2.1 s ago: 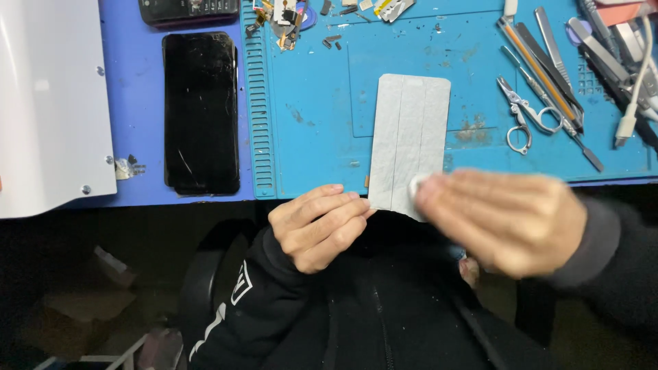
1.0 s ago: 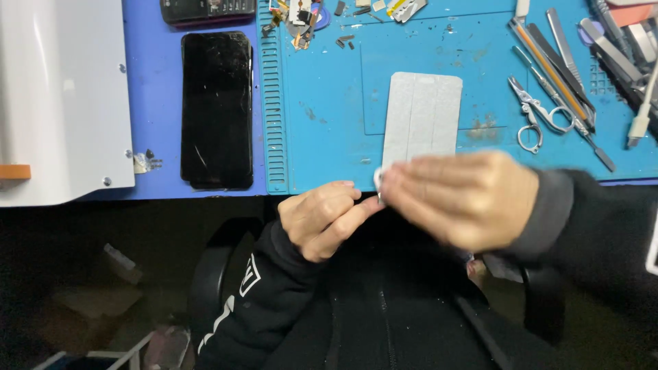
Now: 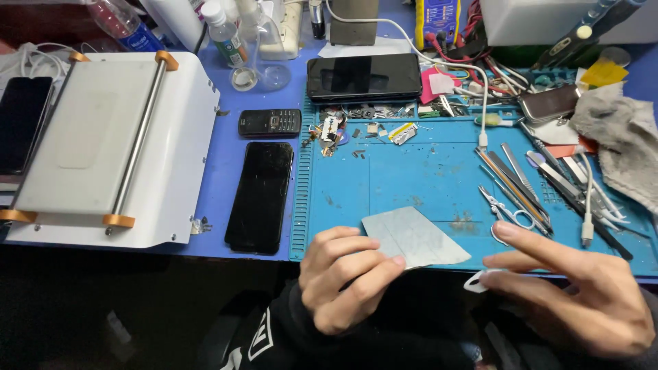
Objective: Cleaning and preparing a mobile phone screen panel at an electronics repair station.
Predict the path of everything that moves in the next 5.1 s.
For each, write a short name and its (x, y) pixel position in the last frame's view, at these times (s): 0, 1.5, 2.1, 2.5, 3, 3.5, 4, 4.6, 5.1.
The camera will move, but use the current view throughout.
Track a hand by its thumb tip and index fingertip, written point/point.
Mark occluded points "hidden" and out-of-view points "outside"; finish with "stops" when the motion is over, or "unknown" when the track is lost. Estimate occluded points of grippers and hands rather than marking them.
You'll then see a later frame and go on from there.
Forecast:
phone screen panel with white film and gold back: (413, 238) (431, 249) (409, 249) (410, 250) (408, 249) (404, 257) (402, 256) (405, 251) (404, 259)
small white plastic scraper with holes: (478, 282) (440, 253) (417, 252) (430, 213) (420, 215) (418, 215) (409, 212) (388, 249) (388, 232)
left hand: (394, 261)/(395, 257) (416, 299)/(428, 286) (405, 295)/(421, 285) (403, 298)/(414, 284) (400, 296)/(410, 282) (396, 303)/(409, 286) stops
right hand: (528, 294)/(503, 238) (473, 274)/(449, 250) (445, 273)/(421, 255) (453, 236)/(435, 215) (443, 238)/(423, 220) (442, 237)/(420, 217) (438, 238)/(414, 216) (416, 268)/(394, 251) (415, 250)/(394, 232)

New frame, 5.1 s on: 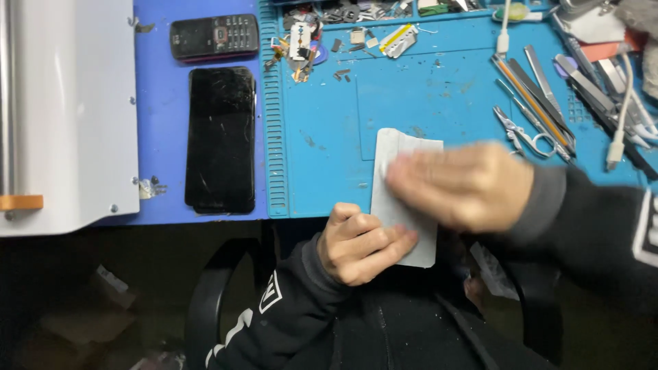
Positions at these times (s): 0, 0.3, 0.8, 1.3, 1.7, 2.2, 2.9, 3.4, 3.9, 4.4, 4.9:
phone screen panel with white film and gold back: (405, 199) (410, 184) (409, 178) (412, 176) (409, 192) (406, 195) (411, 195) (333, 161) (378, 156) (422, 115) (450, 92)
small white plastic scraper with holes: (387, 170) (380, 195) (372, 189) (371, 191) (394, 136) (404, 147) (435, 124) (471, 130) (482, 139) stops
left hand: (396, 248)/(411, 231) (395, 251)/(410, 235) (392, 254)/(408, 233) (393, 249)/(408, 234) (396, 250)/(416, 228) (396, 242)/(413, 227) (387, 229)/(395, 240) (321, 188)/(315, 180) (296, 185)/(360, 161) (357, 193)/(369, 178) (360, 165)/(371, 144)
right hand: (420, 190)/(395, 169) (410, 218)/(383, 200) (404, 216)/(374, 195) (397, 215)/(376, 197) (425, 163)/(403, 139) (434, 177)/(415, 157) (473, 157)/(453, 143) (523, 162)/(503, 143) (433, 194)/(418, 165) (467, 134)/(461, 126) (469, 133)/(459, 92)

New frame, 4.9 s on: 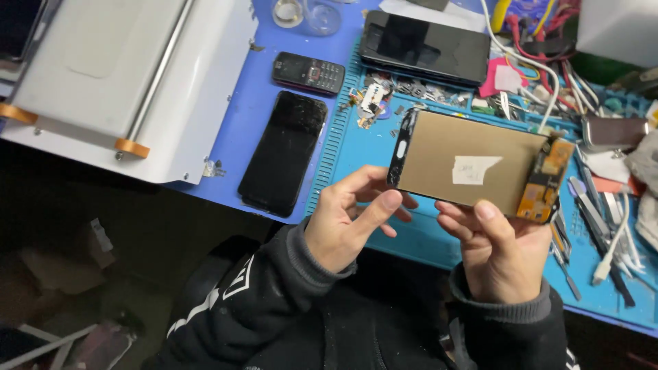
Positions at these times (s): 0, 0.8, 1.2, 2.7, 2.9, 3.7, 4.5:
phone screen panel with white film and gold back: (478, 168) (390, 221) (396, 224) (101, 8) (106, 6) (111, 0) (120, 5)
left hand: (396, 198)/(407, 187) (343, 187)/(324, 213) (360, 180)/(340, 209) outside outside (123, 21)/outside (130, 17)/outside
right hand: (484, 204)/(482, 172) (435, 243)/(433, 224) (437, 252)/(434, 237) unknown

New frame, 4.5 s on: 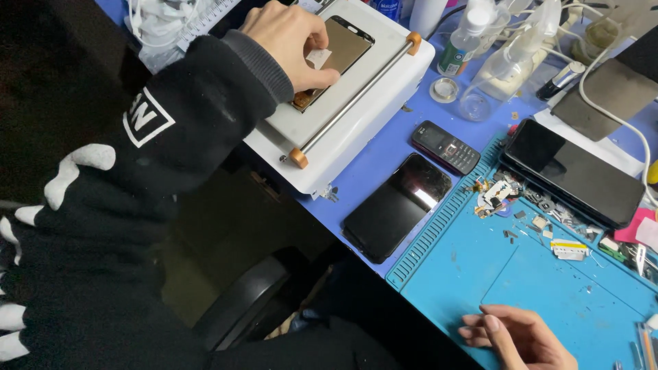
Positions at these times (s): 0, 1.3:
right hand: (493, 316)/(489, 308) (286, 217)/(265, 184)

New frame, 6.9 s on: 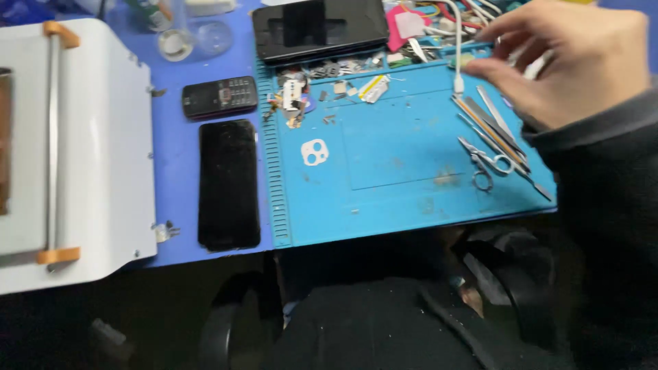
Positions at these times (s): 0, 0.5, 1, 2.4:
small silver folding scissors: (483, 162) (485, 150) (547, 105) (489, 155)
right hand: (471, 79)/(487, 48) (475, 165)/(483, 144) (544, 113)/(550, 102) (395, 202)/(389, 189)

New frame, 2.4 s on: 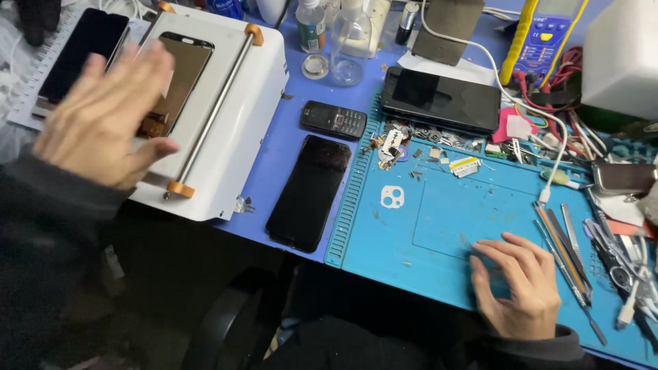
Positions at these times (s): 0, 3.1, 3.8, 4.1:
left hand: (179, 156)/(159, 69) (228, 312)/(241, 291) (148, 342)/(145, 321) (118, 322)/(105, 285)
right hand: (477, 261)/(480, 247) (524, 362)/(513, 340) (143, 359)/(141, 326) (174, 299)/(167, 285)

